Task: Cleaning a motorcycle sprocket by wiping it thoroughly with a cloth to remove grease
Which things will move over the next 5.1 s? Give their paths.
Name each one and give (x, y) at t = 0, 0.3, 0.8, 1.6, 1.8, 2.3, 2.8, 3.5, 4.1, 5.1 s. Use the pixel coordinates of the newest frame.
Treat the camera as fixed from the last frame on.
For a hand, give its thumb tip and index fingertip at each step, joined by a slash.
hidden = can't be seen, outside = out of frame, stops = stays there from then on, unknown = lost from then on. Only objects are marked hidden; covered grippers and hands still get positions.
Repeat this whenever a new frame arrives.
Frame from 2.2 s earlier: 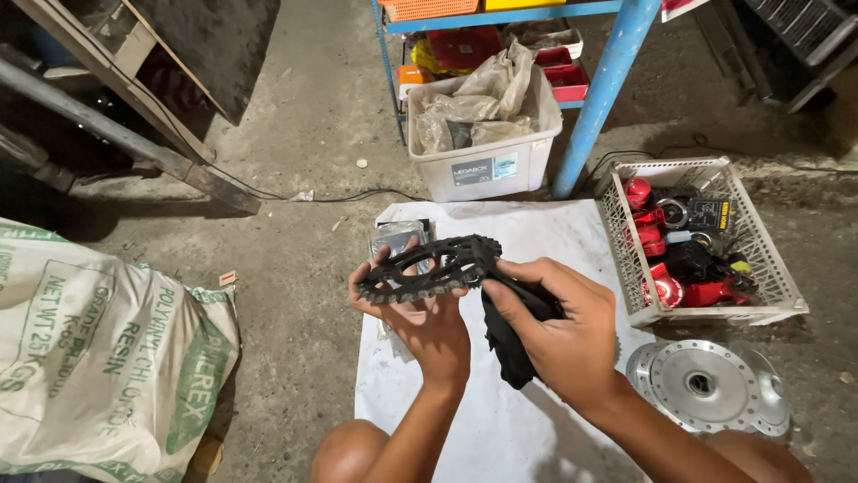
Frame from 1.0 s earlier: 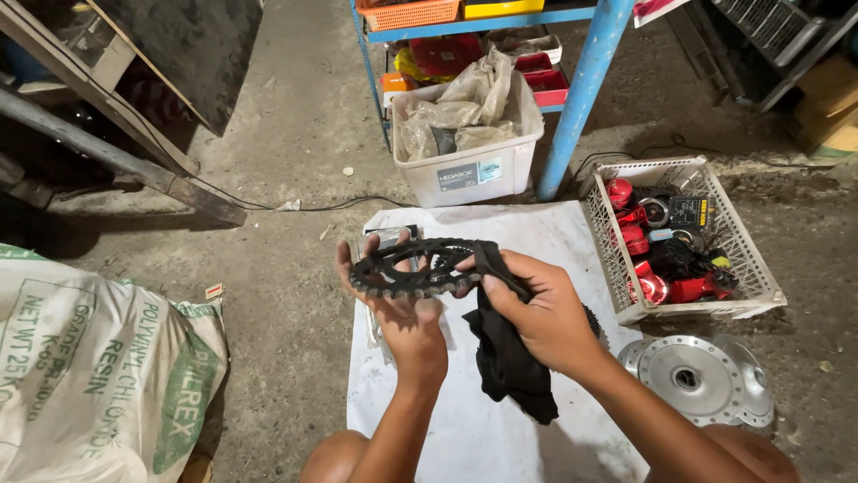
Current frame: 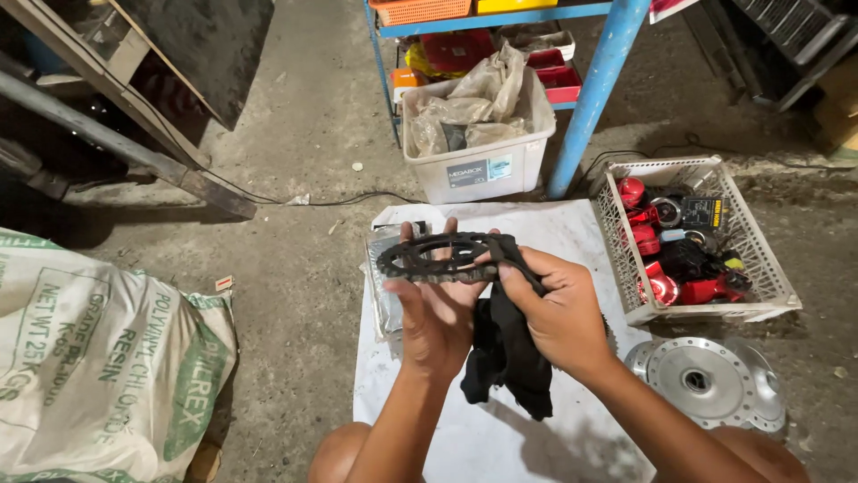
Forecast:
left hand: (382, 291)/(403, 224) (380, 279)/(395, 225) (371, 280)/(395, 225) (376, 277)/(408, 224) (379, 274)/(408, 228) (387, 274)/(409, 233) (369, 271)/(408, 245) (391, 282)/(409, 242) (400, 277)/(411, 236) (392, 271)/(409, 236)
right hand: (504, 269)/(489, 260) (508, 261)/(480, 250) (493, 281)/(477, 263) (499, 279)/(475, 279) (506, 272)/(475, 274) (501, 270)/(473, 266) (520, 271)/(497, 233) (494, 272)/(478, 274) (502, 283)/(482, 291) (497, 277)/(477, 271)

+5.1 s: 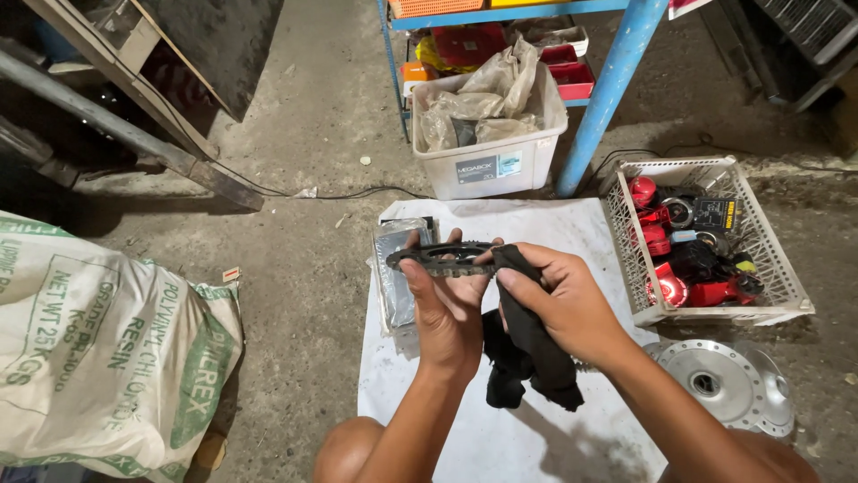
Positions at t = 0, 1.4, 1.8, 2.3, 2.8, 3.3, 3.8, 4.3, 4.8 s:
left hand: (400, 265)/(417, 230) (425, 272)/(400, 232) (411, 270)/(404, 227) (408, 264)/(409, 231) (410, 268)/(396, 228) (420, 269)/(397, 231) (439, 274)/(396, 231) (443, 276)/(399, 231) (431, 272)/(397, 233)
right hand: (505, 273)/(485, 266) (519, 265)/(495, 258) (507, 281)/(480, 273) (529, 244)/(503, 236) (512, 264)/(481, 257) (519, 264)/(472, 240) (514, 276)/(478, 261) (510, 268)/(482, 289) (513, 271)/(481, 274)

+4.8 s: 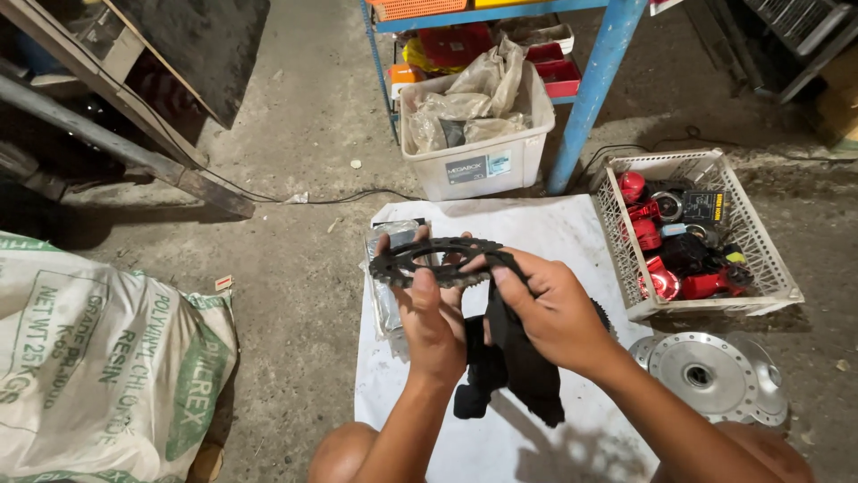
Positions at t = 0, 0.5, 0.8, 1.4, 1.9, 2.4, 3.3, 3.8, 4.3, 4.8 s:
black cloth rag: (515, 346) (509, 357) (508, 352) (497, 342) (504, 344) (500, 343) (495, 352) (498, 348) (509, 347) (529, 328)
left hand: (419, 275)/(385, 236) (420, 276)/(381, 238) (418, 272)/(381, 235) (423, 272)/(360, 252) (431, 284)/(364, 247) (451, 277)/(371, 258) (436, 273)/(362, 250) (436, 265)/(373, 255) (455, 270)/(379, 252) (406, 251)/(382, 242)
right hand: (500, 271)/(470, 275) (492, 281)/(462, 259) (483, 288)/(488, 251) (486, 276)/(497, 274) (484, 278)/(461, 259) (502, 263)/(475, 271) (485, 271)/(453, 248) (487, 273)/(465, 231) (494, 257)/(465, 226) (536, 228)/(500, 208)

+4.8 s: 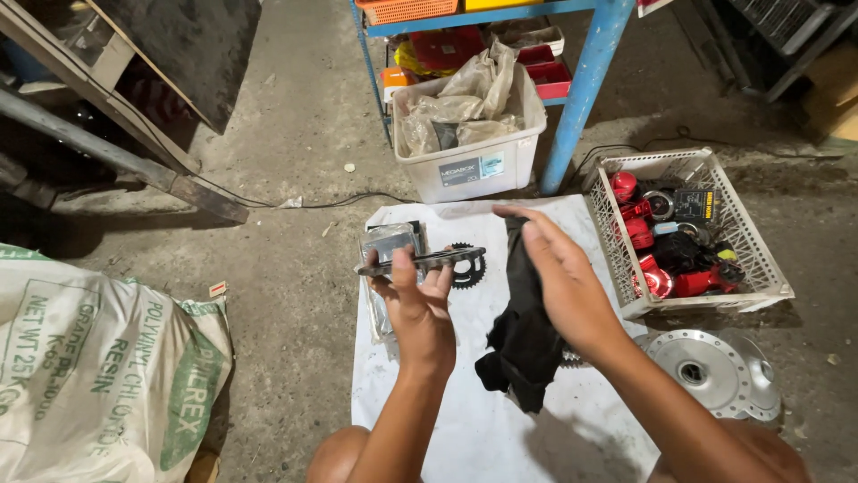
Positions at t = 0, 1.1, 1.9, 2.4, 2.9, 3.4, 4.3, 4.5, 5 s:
large black motorcycle sprocket: (422, 262) (418, 268) (415, 269) (410, 277) (405, 277) (406, 273) (416, 268) stops
black cloth rag: (524, 329) (512, 342) (532, 338) (526, 343) (517, 341) (511, 348) (499, 345) (498, 345) (492, 351)
left hand: (401, 254)/(376, 245) (423, 261)/(357, 250) (453, 278)/(340, 255) (474, 286)/(331, 263) (455, 279)/(330, 263) (436, 277)/(331, 265) (429, 265)/(362, 248) (429, 266)/(364, 249) (420, 264)/(371, 251)
right hand: (529, 228)/(493, 209) (477, 270)/(480, 259) (491, 275)/(489, 263) (494, 277)/(493, 270) (485, 274)/(486, 270) (479, 277)/(478, 265) (479, 273)/(457, 263) stops

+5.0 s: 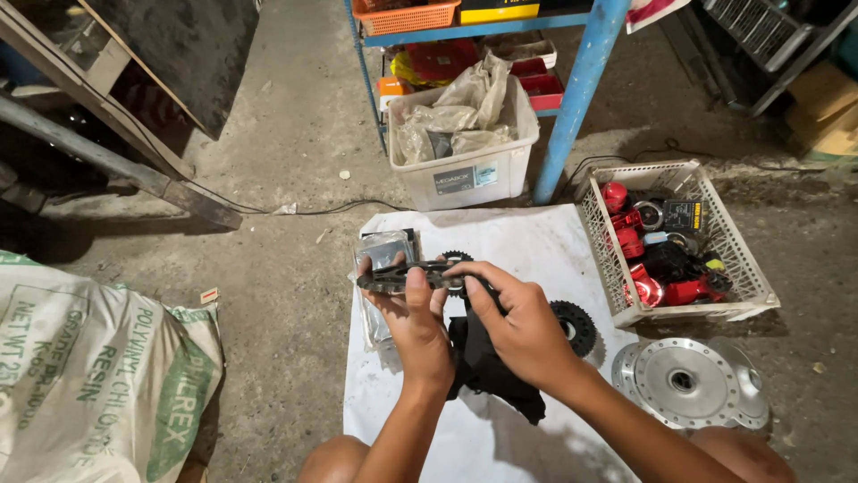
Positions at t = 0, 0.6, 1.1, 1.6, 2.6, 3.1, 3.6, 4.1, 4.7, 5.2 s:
large black motorcycle sprocket: (417, 279) (426, 278) (436, 276) (431, 277) (421, 280) (416, 286) (423, 282) (416, 283) (425, 278) (428, 282)
black cloth rag: (488, 361) (496, 363) (520, 337) (495, 353) (495, 348) (507, 364) (498, 357) (499, 363) (507, 357) (507, 360)
left hand: (416, 273)/(367, 260) (415, 274)/(375, 261) (425, 272)/(389, 262) (427, 274)/(380, 262) (423, 276)/(364, 271) (435, 287)/(355, 275) (428, 281)/(367, 272) (423, 277)/(360, 271) (445, 282)/(368, 264) (432, 275)/(378, 263)
right hand: (473, 282)/(447, 273) (475, 278)/(452, 274) (497, 254)/(482, 262) (470, 278)/(468, 270) (473, 289)/(458, 275) (476, 296)/(459, 280) (475, 287)/(460, 275) (467, 292)/(441, 269) (481, 281)/(454, 276) (478, 299)/(446, 282)

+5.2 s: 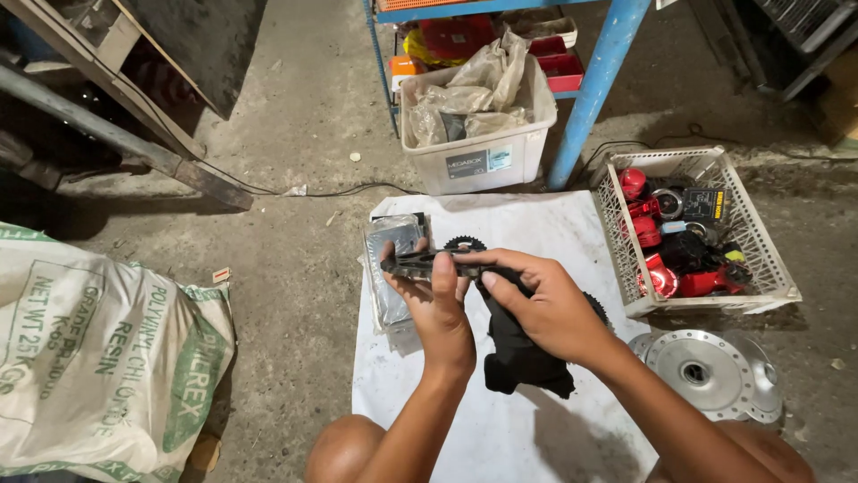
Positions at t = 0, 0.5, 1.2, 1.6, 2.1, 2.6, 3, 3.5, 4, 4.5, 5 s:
black cloth rag: (520, 346) (507, 350) (510, 346) (504, 343) (514, 345) (511, 344) (513, 347) (508, 344) (507, 337) (505, 339) (502, 350)
left hand: (446, 259)/(390, 245) (442, 262)/(383, 248) (447, 262)/(382, 249) (456, 267)/(381, 253) (459, 261)/(381, 244) (447, 259)/(374, 245) (444, 256)/(381, 242) (446, 256)/(379, 241) (445, 256)/(381, 243) (471, 260)/(367, 249) (453, 267)/(374, 246)
right hand: (492, 284)/(460, 266) (487, 270)/(456, 265) (490, 266)/(461, 260) (493, 264)/(466, 262) (492, 261)/(467, 267) (486, 269)/(459, 261) (485, 274)/(456, 258) (488, 275)/(461, 262) (498, 264)/(476, 247) (488, 269)/(466, 259) (482, 279)/(468, 254)

